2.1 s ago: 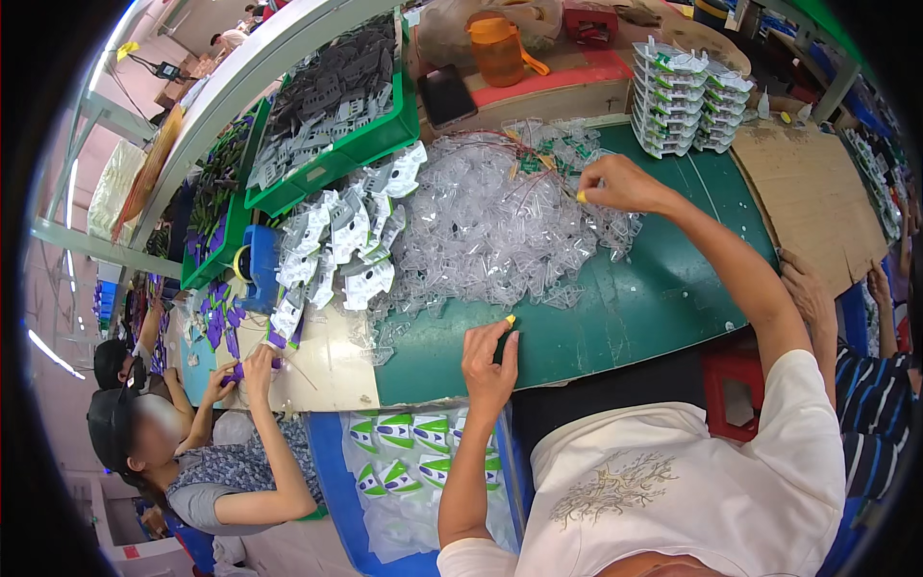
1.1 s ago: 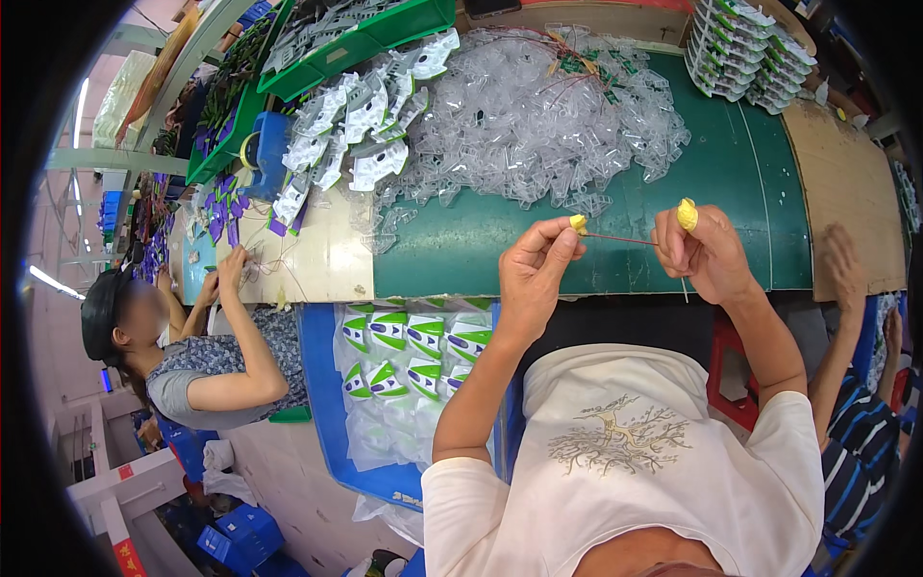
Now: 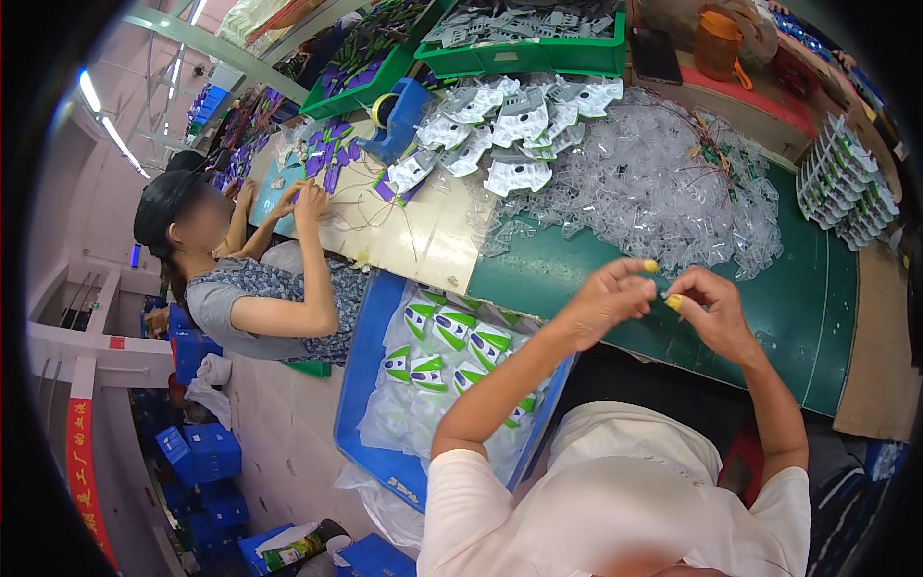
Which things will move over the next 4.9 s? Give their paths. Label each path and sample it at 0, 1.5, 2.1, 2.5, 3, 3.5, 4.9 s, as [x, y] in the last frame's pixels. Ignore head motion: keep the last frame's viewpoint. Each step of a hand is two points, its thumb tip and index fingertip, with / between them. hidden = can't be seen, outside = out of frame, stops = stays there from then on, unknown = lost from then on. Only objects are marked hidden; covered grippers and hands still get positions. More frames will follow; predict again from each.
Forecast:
white and green plastic toy shell: [516, 176] [622, 338] [627, 336] [629, 335] [631, 342] stops
small circuit board with wires: [663, 296] [698, 313] [698, 313] [698, 313] [698, 313] [698, 313] hidden
clear plastic insert: hidden hidden hidden [572, 224] [560, 231] [564, 279] [634, 315]
left hand: [646, 286]/[650, 268] [572, 249]/[578, 229] [578, 274]/[579, 259] [566, 252]/[572, 232] [554, 259]/[561, 234] [568, 294]/[564, 277] [626, 334]/[638, 298]
right hand: [673, 303]/[673, 298] [648, 345]/[640, 334] [653, 343]/[645, 330] [654, 345]/[645, 328] [656, 351]/[645, 334] [659, 350]/[650, 335] [654, 362]/[658, 331]

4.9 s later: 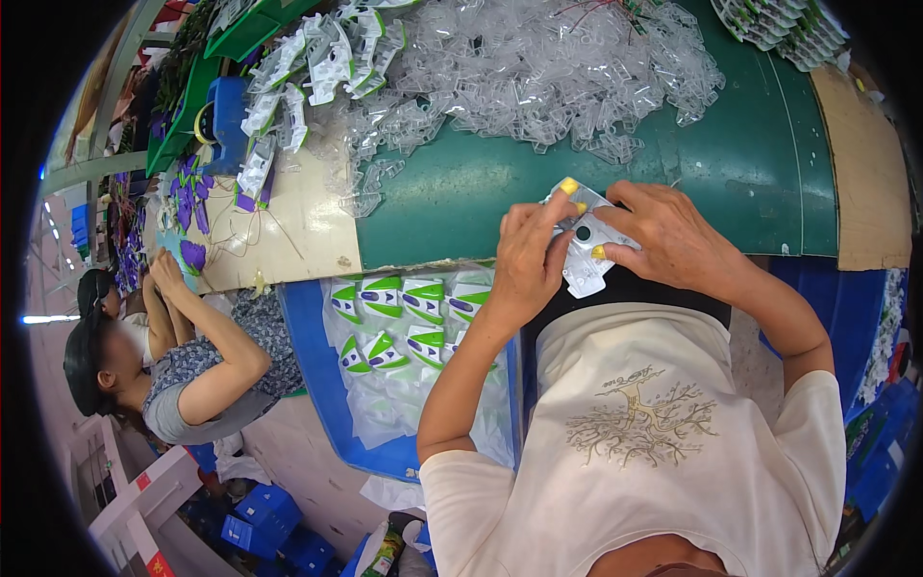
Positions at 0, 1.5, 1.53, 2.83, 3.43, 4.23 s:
stack of white and green toy shells: [759, 19] [759, 19] [759, 19] outside outside outside
stack of white and green toy shells: [810, 40] [810, 40] [810, 40] [775, 22] [784, 25] [820, 32]
left hand: [566, 234]/[562, 188] [538, 195]/[533, 173] [537, 196]/[532, 174] [711, 39]/outside [703, 35]/outside unknown

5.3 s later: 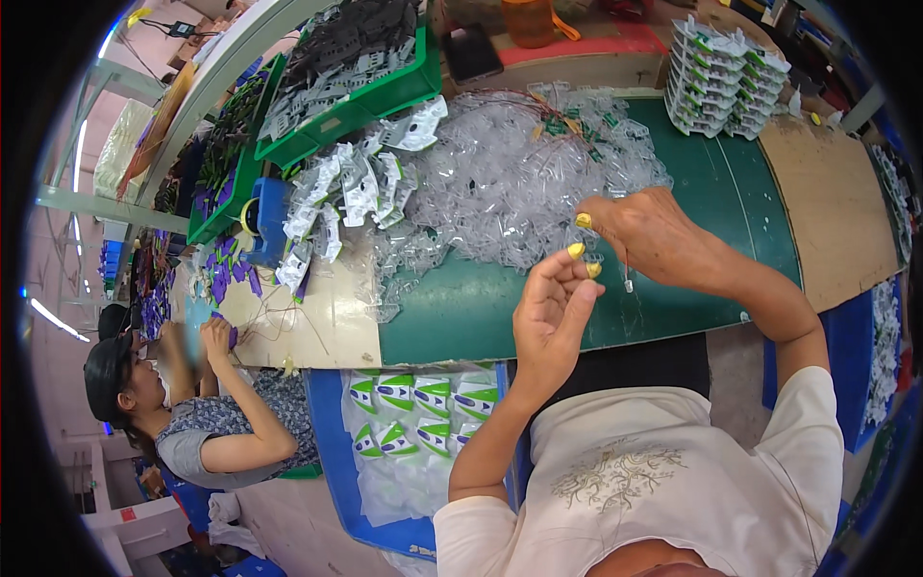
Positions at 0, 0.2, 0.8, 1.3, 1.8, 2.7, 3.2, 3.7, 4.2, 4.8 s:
white and green plastic toy shell: [294, 267] [294, 267] [294, 267] [294, 267] [294, 267] [317, 312] [541, 341] [540, 349] [550, 343] [556, 345]
small circuit board with wires: [627, 274] [625, 289] [608, 271] [586, 280] [547, 327] [595, 307] hidden hidden hidden hidden
clear plastic insert: hidden hidden hidden hidden hidden hidden hidden [428, 315] [442, 337] [545, 324]
left hand: [586, 287]/[574, 250] [605, 294]/[600, 267] [595, 289]/[588, 280] [584, 290]/[569, 270] [535, 320]/[538, 296] [348, 333]/[335, 326] [558, 373]/[548, 354] [441, 341]/[434, 326] [442, 357]/[440, 334] [545, 347]/[547, 330]
right hand: [610, 234]/[608, 229] [622, 244]/[620, 234] [633, 251]/[630, 239] [605, 289]/[600, 278] [557, 324]/[550, 319] [594, 301]/[598, 297] [580, 328]/[576, 322] [579, 346]/[561, 336] [585, 335]/[570, 329] [579, 332]/[570, 326]

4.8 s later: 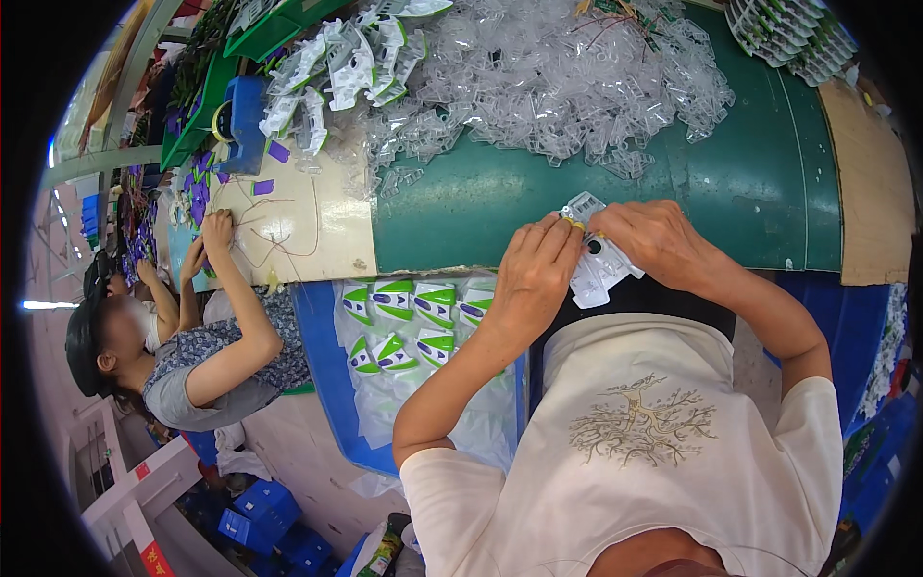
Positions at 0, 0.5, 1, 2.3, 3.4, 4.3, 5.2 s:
white and green plastic toy shell: [594, 250] [594, 248] [598, 246] [611, 252] [687, 23] [698, 13] [698, 13]
small circuit board with wires: hidden hidden hidden [606, 275] [681, 43] [700, 27] [700, 27]
small circuit board with wires: hidden hidden hidden hidden hidden [649, 42] [677, 97]
clear plastic insert: [575, 222] [584, 217] [593, 212] [597, 220] [689, 5] outside outside
left hand: [572, 251]/[578, 230] [577, 246]/[577, 218] [572, 243]/[579, 198] [563, 237]/[571, 202] [655, 60]/[637, 20] [677, 228]/[690, 176] [607, 182]/[594, 144]
right hand: [615, 237]/[607, 228] [618, 234]/[618, 223] [620, 243]/[622, 238] [649, 251]/[649, 233] [713, 48]/[717, 43] [668, 56]/[661, 37] [704, 98]/[697, 86]

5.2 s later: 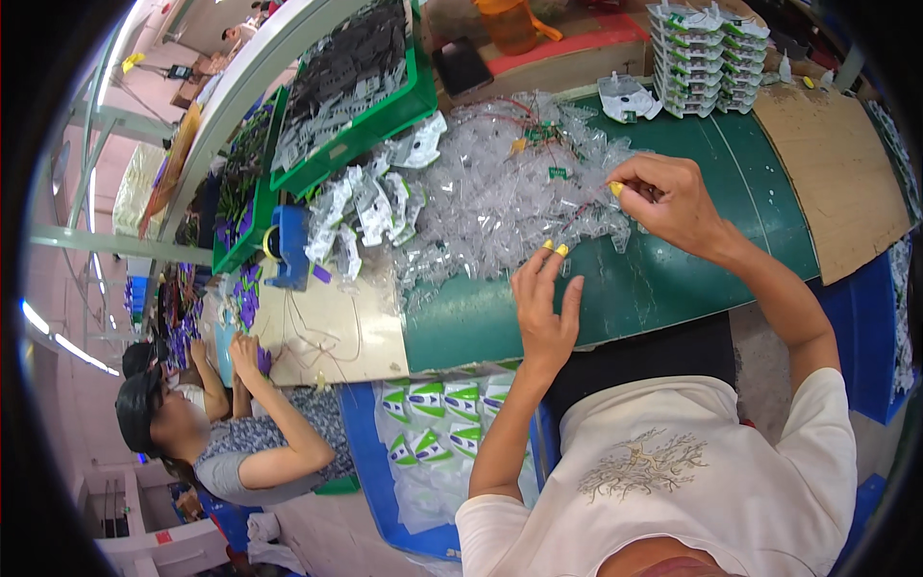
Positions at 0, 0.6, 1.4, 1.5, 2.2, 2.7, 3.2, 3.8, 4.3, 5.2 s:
white and green plastic toy shell: [374, 212] [374, 212] [374, 212] [374, 212] [369, 210] [455, 267] [579, 332] [583, 339] [599, 324] [606, 333]
small circuit board with wires: [603, 199] [596, 256] [591, 272] [595, 279] [643, 269] [650, 285] [663, 281] stops
clear plastic insert: hidden hidden hidden hidden hidden hidden hidden [537, 237] [536, 307] [585, 302]
left hand: [574, 279]/[557, 252] [569, 267]/[574, 255] [591, 282]/[577, 265] [594, 287]/[580, 269] [389, 246]/[379, 221] [462, 302]/[457, 293] [597, 362]/[584, 345] [553, 257]/[540, 234] [536, 334]/[541, 308] [579, 337]/[586, 314]
right hand: [624, 191]/[617, 183] [660, 231]/[652, 224] [608, 280]/[605, 273] [610, 286]/[606, 282] [626, 252]/[624, 249] [641, 264]/[640, 264] [598, 327]/[597, 320] [611, 326]/[593, 323] [625, 313]/[607, 311] [618, 322]/[604, 315]

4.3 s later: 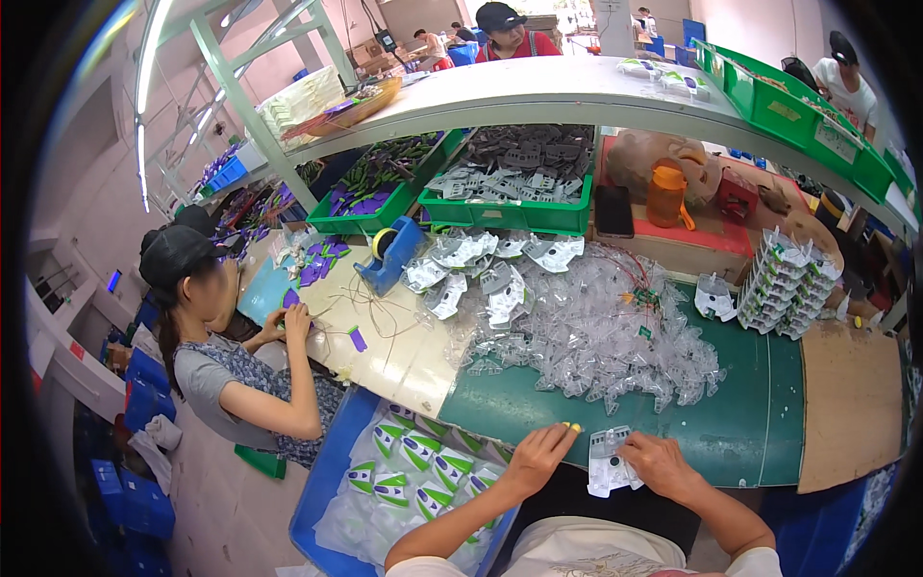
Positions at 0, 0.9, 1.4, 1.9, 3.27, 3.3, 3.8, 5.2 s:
white and green plastic toy shell: [613, 460] [623, 464] [619, 461] [622, 456] [699, 370] [709, 354] [722, 295] [722, 279]
clear plastic insert: [571, 426] [618, 435] [614, 444] [622, 437] [700, 345] [709, 331] [725, 281] [721, 268]
left hand: [558, 446]/[575, 428] [591, 464]/[606, 449] [599, 471]/[607, 456] [605, 461]/[613, 426] [577, 429]/[580, 410] [580, 431]/[583, 412] [588, 439]/[594, 424] [591, 441]/[595, 430]
right hand: [634, 462]/[621, 454] [626, 466]/[618, 456] [628, 461]/[628, 455] [632, 476]/[633, 459] [719, 391]/[724, 384] [725, 375]/[730, 369] [733, 314]/[738, 309] [722, 418]/[703, 427]

